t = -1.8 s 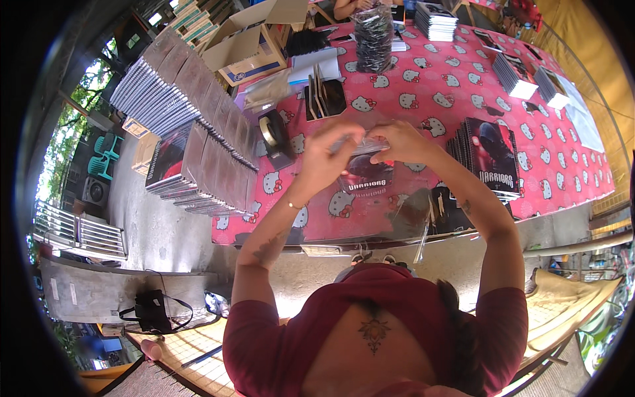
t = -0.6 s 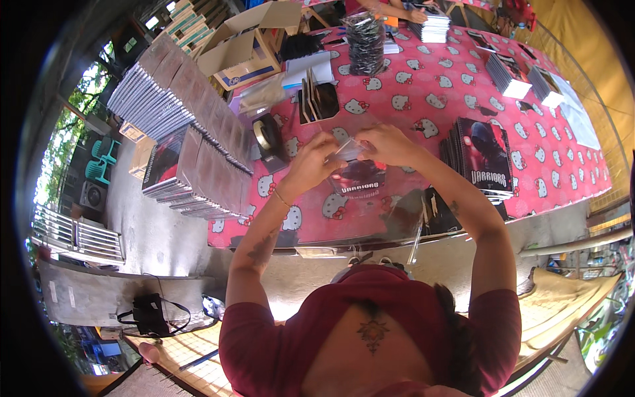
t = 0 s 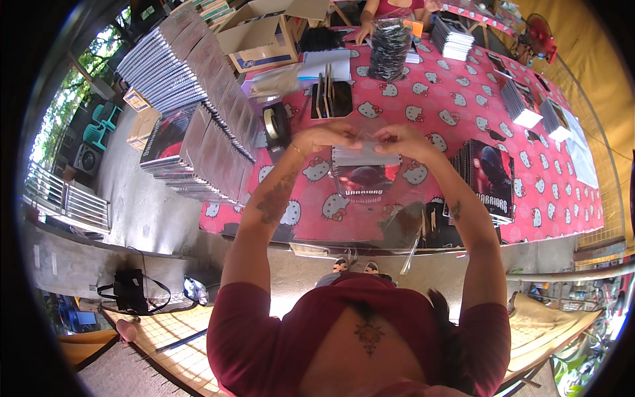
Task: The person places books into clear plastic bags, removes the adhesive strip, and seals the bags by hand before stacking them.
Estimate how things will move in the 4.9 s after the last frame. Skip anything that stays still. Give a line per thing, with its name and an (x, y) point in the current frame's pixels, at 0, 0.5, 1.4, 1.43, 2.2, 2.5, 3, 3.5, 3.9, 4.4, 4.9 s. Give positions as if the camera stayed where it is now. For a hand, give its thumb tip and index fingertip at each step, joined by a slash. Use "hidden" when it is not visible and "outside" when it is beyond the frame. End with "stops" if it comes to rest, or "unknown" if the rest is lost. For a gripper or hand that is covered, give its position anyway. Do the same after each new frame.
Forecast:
plastic-wrapped bundle of Warriors notebooks: (361, 173) (364, 170) (366, 170) (363, 169) (371, 173) (370, 162) (369, 174) (368, 177) (361, 178) (359, 176) (370, 174)
left hand: (361, 144)/(362, 137) (273, 146)/(271, 145) (362, 140)/(356, 135) (361, 141)/(353, 137) (374, 171)/(369, 142) (341, 189)/(333, 164) (312, 136)/(321, 129) (276, 147)/(279, 147) (291, 152)/(296, 143) (333, 145)/(337, 142) (354, 145)/(357, 142)
right hand: (377, 151)/(375, 138) (375, 148)/(373, 138) (378, 151)/(376, 139) (377, 151)/(374, 139) (332, 219)/(322, 218) (395, 183)/(384, 171) (406, 136)/(404, 126) (336, 166)/(341, 148) (329, 167)/(335, 147) (376, 180)/(383, 155) (392, 193)/(402, 162)

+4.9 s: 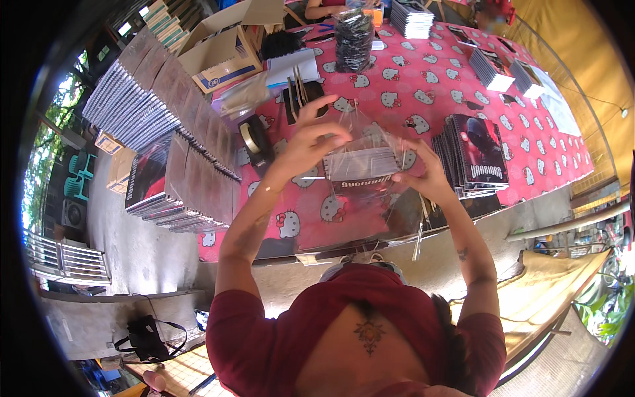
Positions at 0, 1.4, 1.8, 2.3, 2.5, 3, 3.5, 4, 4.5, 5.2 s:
left hand: (343, 143)/(345, 139) (350, 148)/(353, 144) (365, 149)/(368, 144) (369, 154)/(374, 136) (369, 150)/(366, 116) (339, 154)/(340, 140) (349, 183)/(348, 165) (351, 163)/(341, 145) (289, 133)/(283, 132) (260, 165)/(257, 168)
right hand: (390, 183)/(394, 150) (391, 111)/(391, 85) (382, 197)/(368, 169) (378, 198)/(363, 171) (377, 172)/(369, 146) (371, 142)/(362, 114) (378, 181)/(370, 157) (369, 159)/(367, 141) (369, 152)/(367, 141) (369, 152)/(367, 141)

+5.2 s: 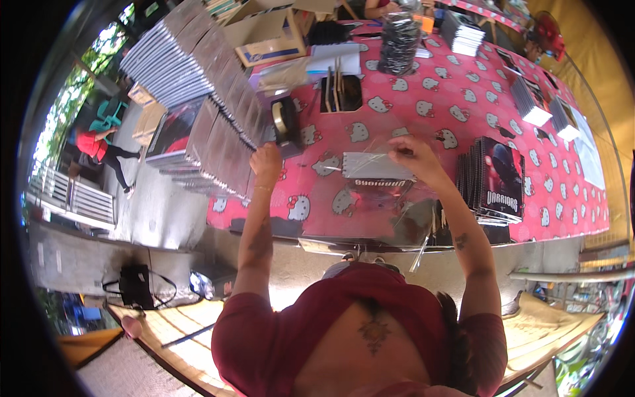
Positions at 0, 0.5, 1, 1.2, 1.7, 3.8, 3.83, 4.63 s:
plastic-wrapped bundle of Warriors notebooks: (378, 174) (373, 174) (383, 175) (337, 185) (168, 128) (167, 123) stops
stack of black spiral notebooks: (499, 179) (499, 179) (499, 179) (499, 179) (497, 173) (270, 196) (263, 199) (258, 197)
left hand: (285, 145)/(281, 146) (367, 158)/(374, 158) (352, 199)/(352, 174) (322, 195)/(307, 167) (154, 140)/(148, 161) (269, 215)/(248, 195) (263, 217)/(242, 198) (260, 216)/(242, 193)
right hand: (392, 155)/(392, 144) (389, 157)/(391, 140) (325, 203)/(332, 161) (363, 223)/(366, 166) (528, 164)/(530, 162) (318, 194)/(291, 157) (307, 197)/(282, 160) (266, 207)/(269, 168)

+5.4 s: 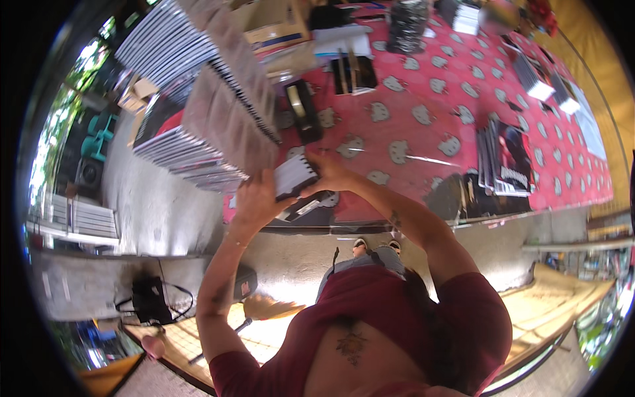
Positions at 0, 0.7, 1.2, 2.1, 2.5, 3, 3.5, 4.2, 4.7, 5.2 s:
stack of black spiral notebooks: (296, 185) (409, 152) stops
clear plastic wrapping sheet: hidden (406, 181) (406, 181) (403, 196) (408, 162) (413, 145) (407, 143) (414, 143) (409, 141) (421, 141)
left hand: (292, 201)/(270, 174) (395, 146)/(381, 150) (392, 141)/(373, 146) (361, 210)/(361, 202) (357, 137)/(350, 141) (408, 106)/(405, 104) (402, 99)/(402, 95) (402, 100)/(407, 89) (403, 95)/(400, 89) (413, 117)/(414, 115)
right hand: (303, 199)/(297, 161) (438, 158)/(433, 161) (434, 153)/(436, 160) (431, 204)/(431, 196) (463, 165)/(472, 154) (388, 194)/(392, 170) (385, 189)/(386, 164) (383, 185)/(383, 162) (384, 189)/(385, 165) (389, 192)/(391, 166)

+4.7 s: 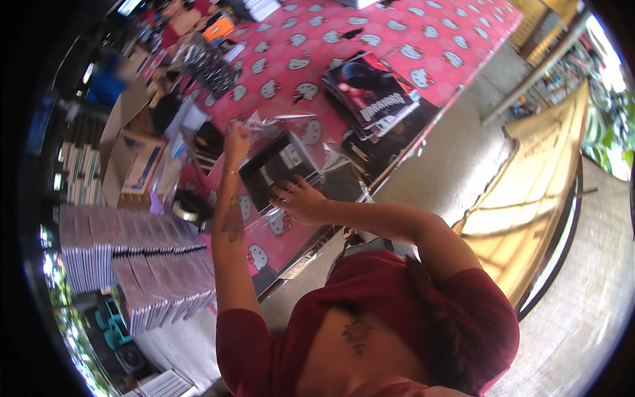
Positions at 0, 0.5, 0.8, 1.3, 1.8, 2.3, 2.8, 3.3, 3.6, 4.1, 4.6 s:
clear plastic wrapping sheet: (275, 165) (275, 163) (270, 172) stops
left hand: (246, 130)/(241, 127) (259, 146)/(259, 143) (277, 172)/(275, 166) (286, 179)/(282, 168) (287, 176)/(282, 165) (280, 176)/(279, 166) (287, 181)/(281, 169) (246, 213)/(234, 208) (202, 221)/(204, 221) (214, 220)/(213, 220) (216, 246)/(217, 248)
right hand: (290, 217)/(272, 202) (294, 218)/(276, 199) (295, 214)/(280, 193) (285, 171)/(283, 167) (305, 154)/(294, 137) (298, 206)/(282, 182) (302, 157)/(303, 124) (311, 191)/(294, 170) stops

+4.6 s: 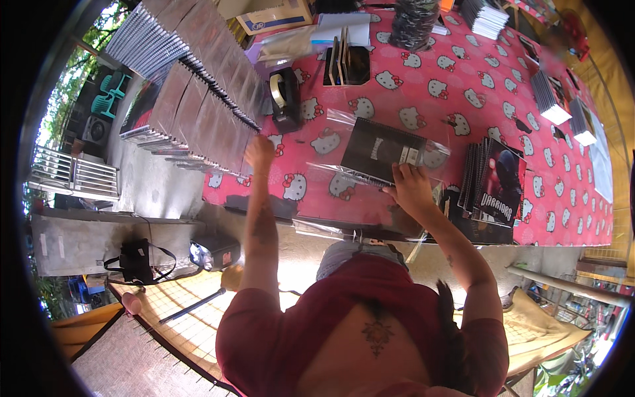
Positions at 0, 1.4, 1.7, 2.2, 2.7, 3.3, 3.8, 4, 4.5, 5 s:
stack of black spiral notebooks: (383, 153) (383, 155) (387, 151) (373, 142) (373, 142) (362, 135) (360, 139) (367, 138) (378, 140) (375, 139)
clear plastic wrapping sheet: (380, 153) (382, 155) (388, 150) (373, 122) (370, 126) (357, 127) (358, 126) (362, 127) (381, 128) (378, 127)
left hand: (266, 138)/(265, 140) (383, 182)/(380, 166) (365, 173)/(367, 156) (343, 92)/(336, 84) (285, 115)/(285, 113) (298, 122)/(303, 114) (332, 118)/(338, 102) (336, 111)/(341, 100) (368, 113)/(372, 110) (369, 99)/(345, 59)
right hand: (387, 191)/(395, 166) (395, 145)/(399, 131) (412, 105)/(413, 120) (398, 88)/(398, 76) (336, 91)/(332, 88) (327, 120)/(340, 119) (329, 124)/(336, 117) (340, 137)/(346, 122) (396, 170)/(388, 134) (393, 124)/(391, 100)

